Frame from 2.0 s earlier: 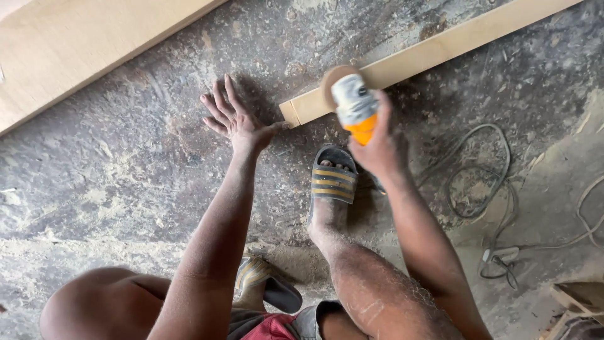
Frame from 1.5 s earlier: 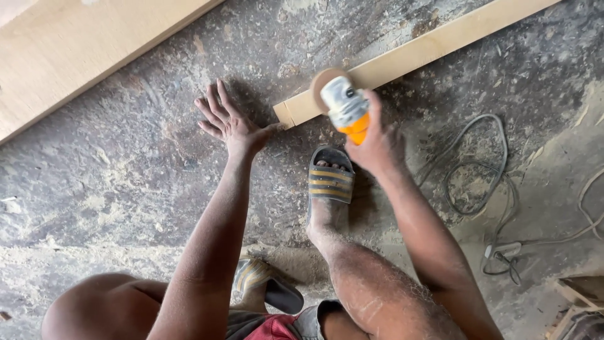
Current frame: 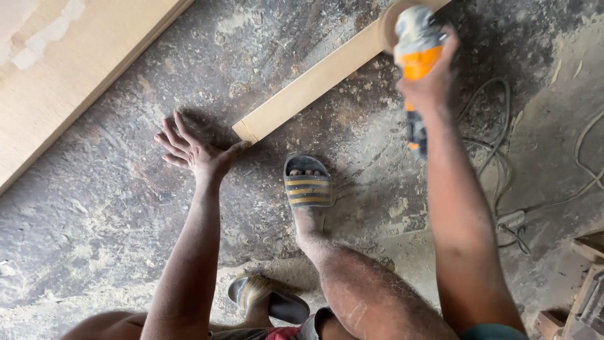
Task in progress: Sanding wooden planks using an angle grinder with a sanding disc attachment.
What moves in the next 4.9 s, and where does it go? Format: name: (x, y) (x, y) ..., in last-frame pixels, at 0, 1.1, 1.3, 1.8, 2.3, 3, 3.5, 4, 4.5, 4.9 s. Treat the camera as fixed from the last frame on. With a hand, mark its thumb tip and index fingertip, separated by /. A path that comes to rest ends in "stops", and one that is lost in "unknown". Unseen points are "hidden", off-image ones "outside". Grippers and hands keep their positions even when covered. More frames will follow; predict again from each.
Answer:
orange angle grinder with sanding disc: (418, 60) (273, 142) (330, 113) (436, 63) (267, 166) (359, 85) (320, 109) (274, 142) (391, 64) (402, 51)
long narrow wooden plank: (338, 66) (349, 56) (351, 59) (363, 53) (293, 89) (283, 102) (276, 109) (290, 95) (277, 104) (258, 110)
left hand: (251, 144)/(174, 116) (247, 144)/(167, 118) (248, 148)/(169, 119) (290, 121)/(282, 85) (159, 167)/(139, 156) (178, 147)/(150, 131) (175, 147)/(148, 133) (175, 146)/(150, 130) (188, 144)/(159, 128) (182, 187)/(164, 164)
right hand: (407, 87)/(446, 25) (293, 152)/(274, 109) (342, 125)/(338, 80) (418, 81)/(478, 46) (278, 176)/(266, 138) (360, 110)/(384, 51) (327, 125)/(334, 75) (290, 152)/(280, 105) (395, 92)/(412, 30) (385, 72)/(440, 24)

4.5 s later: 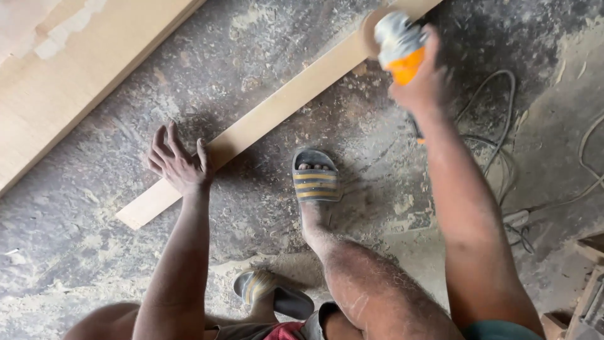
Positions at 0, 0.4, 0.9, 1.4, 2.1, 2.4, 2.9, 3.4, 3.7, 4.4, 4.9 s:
orange angle grinder with sanding disc: (404, 60) (415, 47) (259, 170) (403, 67) (371, 83) (367, 70) (401, 83) (452, 35) (395, 64) (315, 107) (427, 40)
long narrow wooden plank: (288, 100) (269, 105) (214, 154) (224, 150) (227, 149) (227, 149) (233, 147) (235, 146) (238, 144) (233, 145) (230, 148)
left hand: (199, 138)/(172, 122) (193, 180)/(176, 157) (177, 144)/(155, 130) (186, 140)/(163, 127) (186, 141)/(163, 127) (185, 141)/(162, 127) (185, 143)/(162, 129) (187, 144)/(165, 129) stops
right hand: (407, 88)/(426, 26) (397, 68)/(455, 20) (274, 176)/(254, 147) (389, 87)/(429, 31) (372, 105)/(386, 50) (373, 97)/(391, 34) (401, 104)/(417, 49) (442, 67)/outside (399, 87)/(409, 27) (331, 116)/(322, 68) (419, 72)/(452, 7)

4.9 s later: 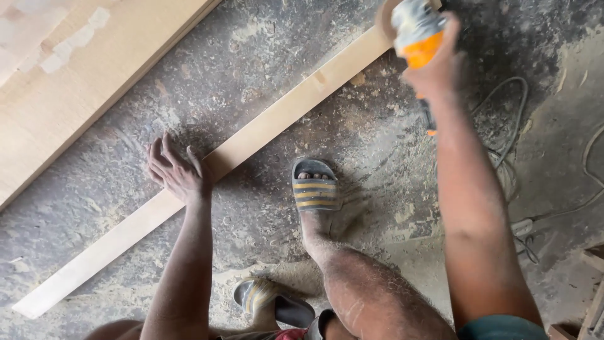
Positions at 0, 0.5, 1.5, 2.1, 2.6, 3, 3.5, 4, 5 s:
orange angle grinder with sanding disc: (420, 47) (270, 155) (433, 106) (334, 135) (300, 143) (313, 130) (315, 135) (296, 129) (386, 81)
long narrow wooden plank: (231, 153) (228, 156) (298, 85) (372, 48) (399, 29) (400, 32) (394, 39) (390, 37) (385, 48)
left hand: (192, 146)/(168, 133) (139, 226)/(107, 207) (245, 131)/(245, 125) (219, 151)/(207, 147) (195, 128)/(244, 115) (189, 133)/(241, 114) (188, 135)/(242, 114) (188, 134)/(241, 112) (263, 119)/(249, 123)
right hand: (413, 78)/(443, 16) (281, 163)/(271, 120) (403, 97)/(441, 85) (320, 152)/(343, 106) (301, 159)/(304, 117) (312, 146)/(321, 102) (313, 150)/(322, 108) (298, 144)/(298, 101) (381, 102)/(405, 48)

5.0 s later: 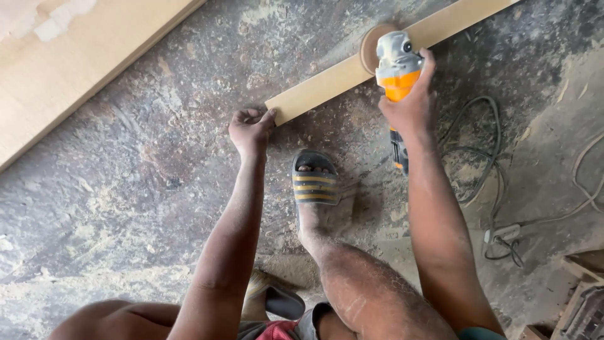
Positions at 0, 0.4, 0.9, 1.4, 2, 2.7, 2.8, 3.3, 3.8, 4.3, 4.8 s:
orange angle grinder with sanding disc: (399, 81) (325, 118) (439, 79) (442, 79) (372, 94) (366, 140) (319, 149) (298, 158) (308, 157) (330, 141) (342, 114)
long narrow wooden plank: (396, 49) (373, 59) (369, 64) (360, 65) (380, 58) (357, 80) (320, 88) (320, 88) (335, 79) stops
left hand: (270, 112)/(256, 115) (271, 114)/(257, 116) (273, 110)/(261, 114) (270, 110)/(258, 114) (267, 115)/(252, 120) (136, 185)/(139, 189) (205, 271)/(268, 250) (262, 290)/(269, 250) (199, 182)/(177, 157) (232, 168)/(216, 144) (233, 168)/(219, 143)
right hand: (392, 102)/(423, 49) (334, 133)/(333, 89) (430, 103)/(465, 54) (436, 97)/(467, 51) (376, 114)/(386, 66) (352, 156)/(390, 107) (313, 165)/(333, 118) (300, 174)/(302, 129) (305, 172)/(312, 128) (332, 153)/(346, 113) (341, 129)/(365, 87)

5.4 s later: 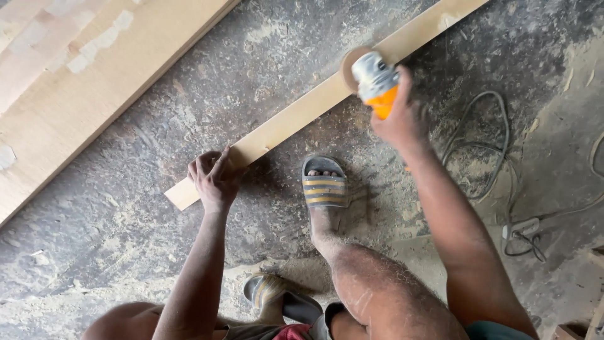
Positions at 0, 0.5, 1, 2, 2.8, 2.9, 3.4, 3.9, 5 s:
orange angle grinder with sanding disc: (381, 94) (331, 131) (462, 62) (382, 67) (318, 94) (341, 70) (289, 118) (382, 56) (356, 91)
long narrow wooden plank: (330, 93) (328, 89) (319, 98) (262, 109) (252, 118) (250, 119) (248, 124) (246, 121) (205, 155)
left hand: (245, 169)/(230, 147) (245, 169)/(230, 148) (249, 165)/(233, 147) (217, 171)/(194, 150) (212, 173)/(192, 156) (214, 173)/(193, 156) (216, 175)/(193, 155) (215, 174)/(190, 155) (216, 169)/(193, 148)
right hand: (381, 110)/(399, 66) (337, 143)/(341, 102) (453, 77)/(494, 34) (383, 83)/(398, 34) (330, 102)/(327, 58) (351, 87)/(352, 36) (301, 131)/(299, 81) (384, 76)/(404, 19) (360, 108)/(374, 56)

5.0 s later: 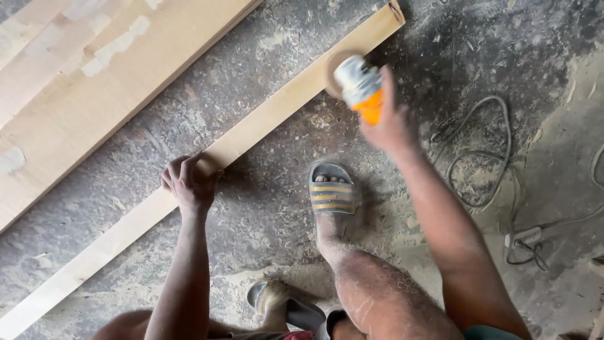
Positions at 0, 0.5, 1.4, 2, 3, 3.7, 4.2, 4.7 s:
orange angle grinder with sanding disc: (365, 99) (422, 40) (388, 57) (311, 104) (338, 80) (407, 60) (430, 132) (415, 129)
long narrow wooden plank: (212, 159) (215, 159) (209, 162) (207, 160) (203, 163) (201, 161) (182, 144) (176, 136)
left hand: (223, 173)/(201, 152) (223, 172)/(205, 155) (214, 169)/(189, 155) (212, 171)/(185, 154) (218, 175)/(172, 150) (212, 176)/(188, 149) (173, 147)/(177, 143) (171, 159)/(156, 134)
right hand: (368, 116)/(384, 66) (416, 67)/(454, 4) (393, 79)/(410, 19) (322, 125)/(325, 69) (345, 103)/(360, 41) (404, 86)/(434, 23) (416, 143)/(458, 104) (402, 141)/(439, 100)

